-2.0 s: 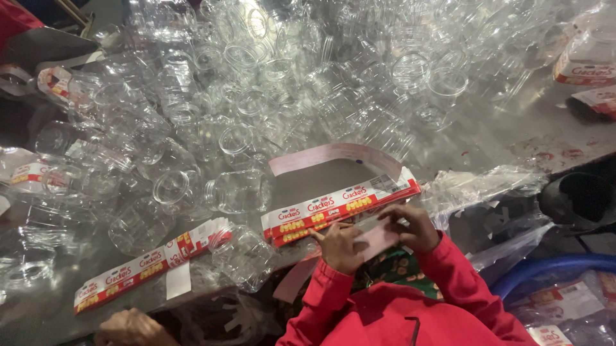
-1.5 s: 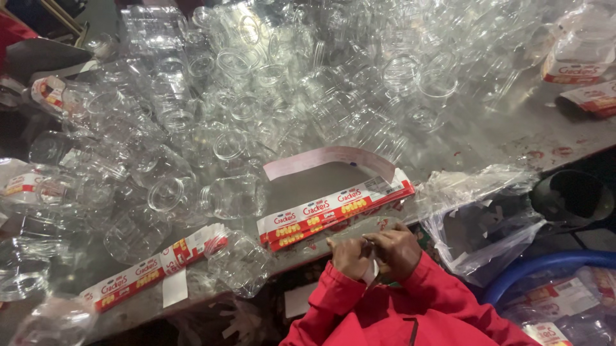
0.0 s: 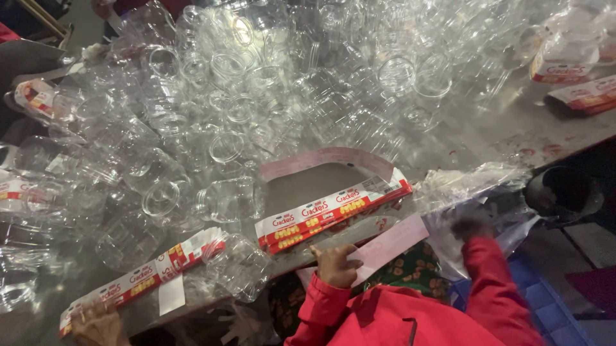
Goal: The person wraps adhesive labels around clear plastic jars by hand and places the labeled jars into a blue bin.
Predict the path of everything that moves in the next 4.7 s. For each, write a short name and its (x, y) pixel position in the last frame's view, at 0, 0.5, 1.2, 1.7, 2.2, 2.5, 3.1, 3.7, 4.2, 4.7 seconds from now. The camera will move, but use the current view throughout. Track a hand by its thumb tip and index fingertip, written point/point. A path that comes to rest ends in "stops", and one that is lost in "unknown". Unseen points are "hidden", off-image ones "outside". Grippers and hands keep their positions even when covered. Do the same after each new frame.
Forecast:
red and white Crackers label: (373, 254) (378, 262) (378, 260) (378, 278) (371, 268) (381, 256) (375, 252) (339, 219) (341, 218) (332, 216)
clear plastic jar: (238, 267) (238, 267) (238, 267) (238, 267) (238, 267) (237, 268) (286, 250) (335, 219) (339, 220) (338, 226)
left hand: (358, 262)/(356, 251) (370, 261)/(370, 256) (386, 266)/(379, 261) (377, 264)/(380, 258) (379, 271)/(380, 276) (272, 245)/(254, 232) (276, 254)/(244, 241) (310, 215)/(312, 220) (311, 212)/(307, 205) (301, 224)/(319, 202)
right hand: (445, 220)/(444, 211) (404, 241)/(400, 221) (386, 248)/(384, 238) (385, 259)/(383, 246) (387, 262)/(376, 240) (395, 243)/(391, 244) (388, 230)/(379, 224) (356, 218)/(349, 193) (356, 213)/(348, 191) (357, 245)/(350, 186)

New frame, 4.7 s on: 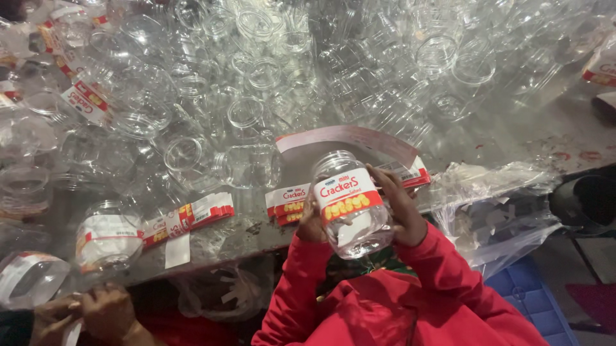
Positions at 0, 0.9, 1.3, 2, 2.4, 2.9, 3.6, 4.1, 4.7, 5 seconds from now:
red and white Crackers label: (346, 194) (359, 173) (373, 186) hidden hidden hidden hidden hidden hidden hidden
clear plastic jar: (350, 205) (355, 172) (369, 191) hidden hidden hidden hidden hidden hidden hidden
red and white Crackers label: (352, 135) (352, 135) (352, 135) (350, 137) (371, 181) (341, 183) (340, 203) (339, 210) (342, 219) (335, 217)
left hand: (313, 199)/(334, 178) (350, 208)/(326, 199) (357, 221)/(344, 221) (256, 196)/(254, 187) (366, 187)/(361, 169) (383, 208)/(380, 204) (371, 218)/(377, 216) (381, 232)/(378, 232) (369, 232)/(370, 236) (378, 223)/(379, 222)
right hand: (370, 226)/(370, 165) (373, 231)/(375, 226) (382, 195)/(393, 190) (411, 160)/(412, 152) (407, 185)/(402, 173) (399, 202)/(389, 187) (385, 219)/(384, 196) (384, 241)/(380, 213) (417, 215)/(407, 201) (395, 220)/(390, 198)

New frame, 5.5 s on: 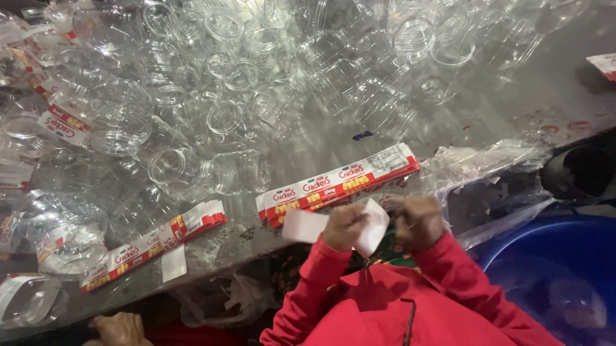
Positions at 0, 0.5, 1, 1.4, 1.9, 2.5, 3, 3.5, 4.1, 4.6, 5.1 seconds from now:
red and white Crackers label: (370, 225) (371, 226) (374, 255) (373, 255) (356, 220) (345, 259) (360, 244) (373, 250) (377, 239) (412, 244) (364, 196)
clear plastic jar: (234, 173) (234, 173) (234, 173) (234, 173) (234, 173) (234, 173) (234, 173) (234, 173) (234, 173) (236, 170) (346, 182)
left hand: (366, 218)/(370, 216) (370, 209)/(371, 208) (375, 224)/(372, 230) (379, 228)/(374, 233) (349, 204)/(351, 196) (333, 238)/(332, 223) (373, 238)/(366, 237) (365, 239)/(365, 241) (354, 217)/(352, 195) (268, 179)/(255, 143) (340, 198)/(347, 192)
right hand: (401, 211)/(394, 197) (406, 209)/(407, 202) (384, 229)/(385, 224) (385, 232)/(392, 230) (436, 219)/(427, 202) (367, 254)/(361, 241) (376, 231)/(374, 221) (397, 227)/(393, 215) (393, 231)/(388, 226) (425, 215)/(422, 209) (373, 192)/(370, 184)

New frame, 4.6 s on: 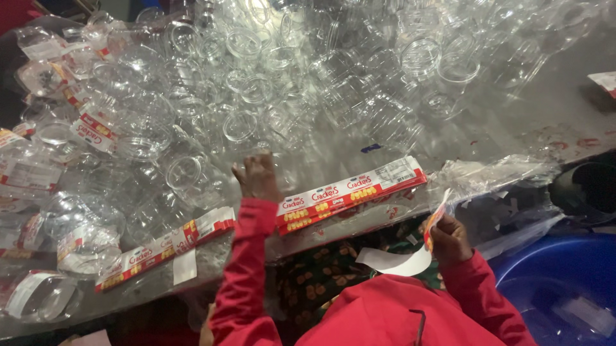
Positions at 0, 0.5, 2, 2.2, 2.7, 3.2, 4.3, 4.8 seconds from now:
red and white Crackers label: (419, 258) (371, 207) (358, 170) (366, 175) (374, 195) (410, 190) hidden hidden
clear plastic jar: (248, 179) (354, 193) (359, 174) (366, 178) (377, 195) (415, 189) hidden hidden
red and white Crackers label: hidden hidden hidden hidden hidden (343, 190) (393, 246) (380, 262)
left hand: (278, 189)/(267, 154) (348, 208)/(354, 203) (349, 205)/(337, 198) (357, 206)/(343, 203) (364, 215)/(352, 215) (384, 222)/(378, 199) (376, 245)/(375, 239) (375, 242)/(380, 240)
right hand: (433, 228)/(429, 223) (380, 203)/(377, 196) (369, 198)/(377, 166) (377, 198)/(395, 178) (383, 187)/(383, 173) (416, 201)/(450, 165) (402, 239)/(398, 224) (381, 250)/(381, 230)

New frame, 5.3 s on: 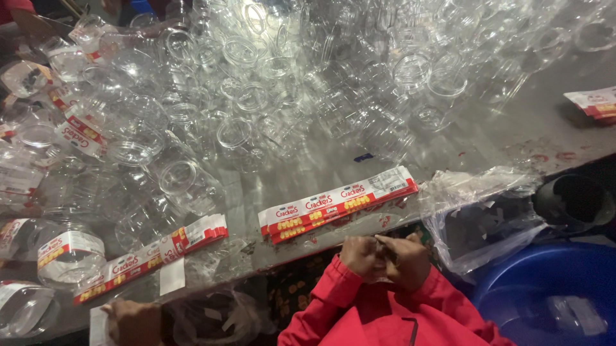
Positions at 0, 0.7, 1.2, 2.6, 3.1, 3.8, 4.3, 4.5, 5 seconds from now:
red and white Crackers label: (383, 269) (375, 257) (368, 246) (367, 272) (372, 257) (411, 266) (370, 218) (356, 216) (349, 209)
clear plastic jar: hidden (284, 129) (284, 129) (284, 129) (284, 129) (289, 127) (351, 206) stops
left hand: (380, 257)/(376, 255) (375, 247)/(375, 243) (356, 226)/(361, 221) (376, 261)/(376, 257) (369, 246)/(375, 244) (301, 144)/(275, 120) (354, 227)/(339, 206) (328, 205)/(327, 210) (323, 205)/(323, 210)
right hand: (380, 256)/(379, 232) (430, 230)/(425, 224) (402, 251)/(398, 228) (374, 264)/(374, 242) (445, 230)/(442, 223) (427, 239)/(418, 227) (378, 219)/(372, 206) (367, 217)/(365, 192) (371, 206)/(366, 188)

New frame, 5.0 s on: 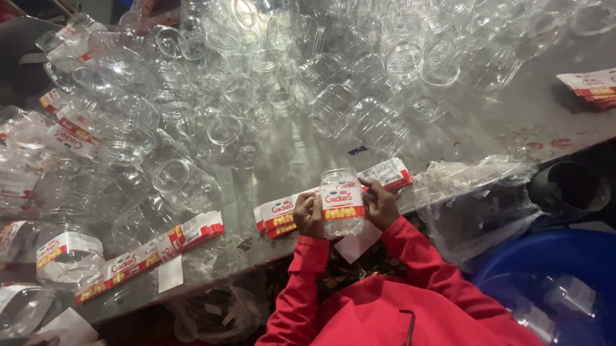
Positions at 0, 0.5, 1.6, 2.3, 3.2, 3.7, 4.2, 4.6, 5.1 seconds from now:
red and white Crackers label: (344, 202) (356, 195) (378, 205) (377, 204) hidden hidden hidden hidden hidden
clear plastic jar: (342, 203) (352, 196) (378, 204) (373, 206) hidden hidden hidden hidden hidden
red and white Crackers label: (316, 198) (316, 198) (316, 198) (316, 198) (334, 193) (354, 185) (353, 187) (357, 182) (351, 187)
left hand: (317, 198)/(318, 203) (320, 198)/(332, 188) (360, 220)/(350, 220) (366, 224)/(353, 228) (334, 213)/(326, 195) (303, 114)/(289, 91) (269, 106)/(283, 94) (229, 132)/(240, 122) (191, 124)/(224, 122)
right hand: (366, 198)/(361, 180) (353, 217)/(352, 197) (407, 209)/(414, 190) (384, 204)/(394, 199) (463, 255)/(454, 224) (365, 196)/(362, 180) (372, 193)/(370, 186) (425, 125)/(418, 134) (386, 182)/(391, 183)

